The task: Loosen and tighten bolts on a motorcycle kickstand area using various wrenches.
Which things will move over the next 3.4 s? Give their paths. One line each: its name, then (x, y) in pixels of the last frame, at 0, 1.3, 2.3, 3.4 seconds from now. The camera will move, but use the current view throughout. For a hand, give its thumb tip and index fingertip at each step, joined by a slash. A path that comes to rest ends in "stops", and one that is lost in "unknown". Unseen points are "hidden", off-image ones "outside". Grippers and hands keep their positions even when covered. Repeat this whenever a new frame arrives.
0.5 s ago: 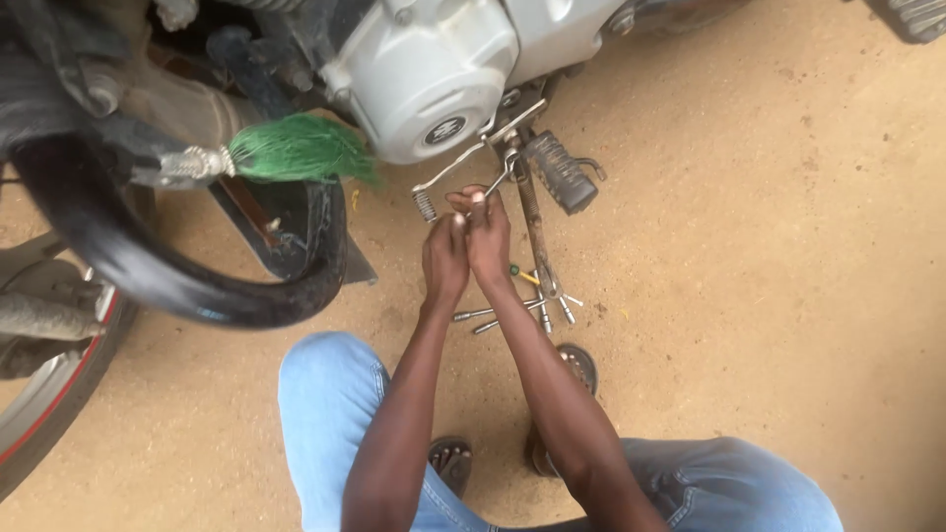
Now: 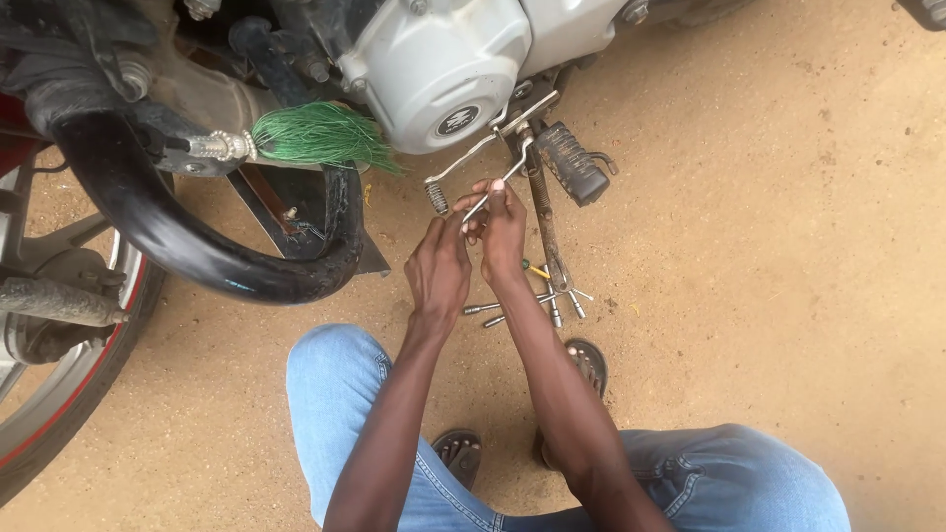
silver offset ring wrench: (497, 183) hidden (450, 257) (475, 271)
green and yellow screwdriver: (538, 272) hidden (508, 260) (468, 256)
silver T-shaped socket wrench: (517, 301) (517, 301) (503, 288) (470, 270)
silver T-shaped socket wrench: (540, 301) (540, 301) (552, 279) (512, 253)
left hand: (453, 234)/(457, 215) (459, 214)/(463, 207) (442, 281)/(434, 287) (450, 305)/(450, 286)
right hand: (498, 186)/(473, 191) (489, 192)/(480, 181) (516, 286)/(503, 276) (522, 283)/(534, 257)

